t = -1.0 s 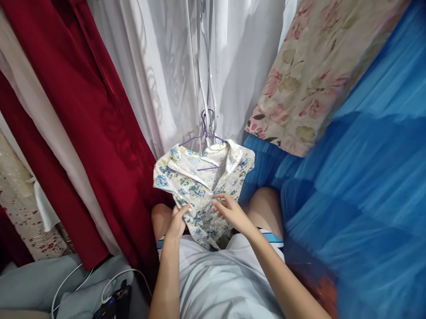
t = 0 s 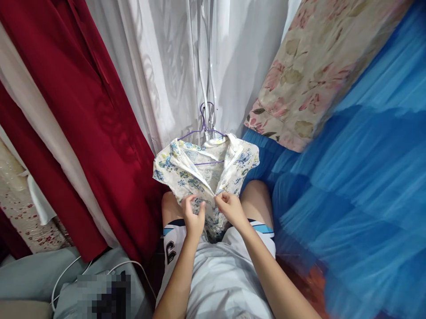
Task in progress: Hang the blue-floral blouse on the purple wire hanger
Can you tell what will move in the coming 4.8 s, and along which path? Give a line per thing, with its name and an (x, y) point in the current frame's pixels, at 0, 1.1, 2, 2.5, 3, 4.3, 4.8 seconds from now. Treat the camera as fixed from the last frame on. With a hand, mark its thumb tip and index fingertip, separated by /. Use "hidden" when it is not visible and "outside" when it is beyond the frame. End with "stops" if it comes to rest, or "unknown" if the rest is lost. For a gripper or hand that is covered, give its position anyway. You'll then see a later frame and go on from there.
blue-floral blouse: (206, 184) (209, 185) (209, 179) (221, 191) (224, 219) (215, 185) (211, 180)
left hand: (204, 204)/(198, 197) (203, 177)/(202, 169) unknown
right hand: (216, 199)/(219, 207) (210, 149)/(210, 155) (208, 175)/(212, 180) (223, 192)/(226, 196) (229, 202)/(230, 209) (228, 144)/(229, 147) (229, 143)/(225, 147)

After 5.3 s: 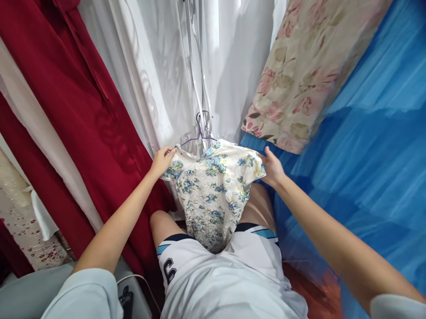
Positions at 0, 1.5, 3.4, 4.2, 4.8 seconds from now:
purple wire hanger: (201, 147) (223, 137) (214, 144) stops
left hand: (176, 151)/(175, 154) (164, 170)/(181, 166) unknown
right hand: (257, 151)/(244, 155) (250, 164)/(257, 142) (211, 201)/(212, 205) (213, 207)/(217, 212) (220, 211)/(222, 218)

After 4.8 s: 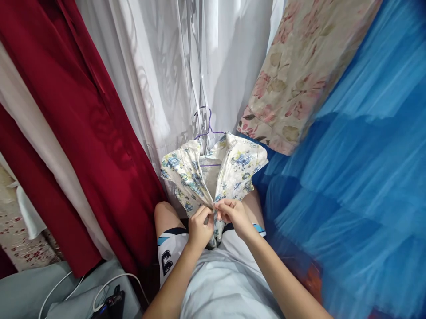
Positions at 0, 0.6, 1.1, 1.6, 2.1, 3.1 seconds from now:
blue-floral blouse: (212, 184) (207, 182) (212, 186) (214, 182) (224, 185) (231, 217)
left hand: (211, 215)/(214, 221) (207, 215)/(212, 214) (212, 148)/(212, 152) (174, 132)/(177, 137) (189, 182)/(189, 186) (213, 216)/(210, 220)
right hand: (215, 207)/(216, 214) (216, 144)/(215, 147) (215, 154)/(219, 160) (215, 173)/(222, 178) (233, 181)/(238, 188) (230, 188)/(229, 194)

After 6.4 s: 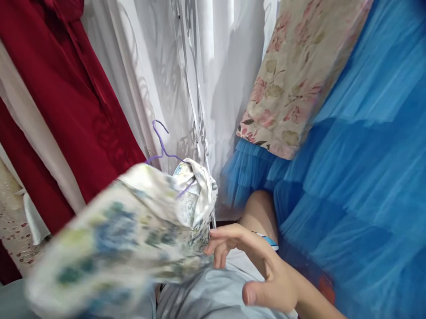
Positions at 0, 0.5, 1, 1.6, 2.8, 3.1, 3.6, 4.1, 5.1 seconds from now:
right hand: outside/(213, 242) (227, 265)/(216, 266) (213, 215)/(212, 214) (211, 213)/(214, 220) (209, 216)/(211, 226) (208, 216)/(210, 222) (212, 214)/(215, 217) (209, 218)/(210, 223) (200, 156)/(199, 159)

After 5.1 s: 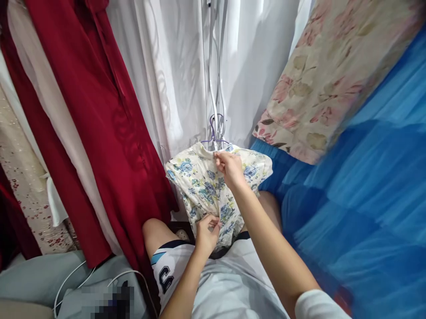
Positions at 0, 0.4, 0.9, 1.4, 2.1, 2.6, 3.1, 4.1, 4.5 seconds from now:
blue-floral blouse: (216, 191) (217, 196) (209, 189) (219, 193) (232, 210) (251, 230) (227, 195) (245, 194) (233, 199)
left hand: (220, 224)/(222, 224) (213, 164)/(215, 161) (166, 136)/(170, 142) (182, 181)/(190, 181) (227, 192)/(241, 201) (231, 218)/(222, 225) (192, 207)/(184, 213) (234, 223)/(233, 219) (192, 209)/(194, 212)
right hand: (218, 153)/(217, 157) (220, 165)/(221, 171) (216, 183)/(221, 189) (213, 198)/(214, 200) (228, 211)/(224, 208) (261, 213)/(266, 218) (242, 143)/(242, 148) (237, 151)/(235, 156) (238, 151)/(236, 152)

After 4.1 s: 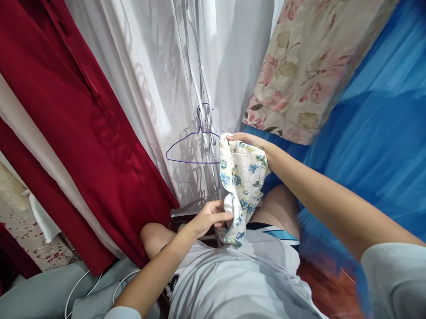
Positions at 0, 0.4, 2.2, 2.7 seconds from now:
blue-floral blouse: (240, 183) (228, 189) (215, 187) (215, 179)
purple wire hanger: (202, 146) (202, 146) (202, 146) (183, 139)
left hand: (231, 214)/(230, 209) (189, 204)/(191, 207) (176, 147)/(177, 151) (178, 147)/(179, 143)
right hand: (227, 140)/(226, 145) (229, 140)/(226, 141) (264, 143)/(262, 157) (235, 118)/(242, 133)

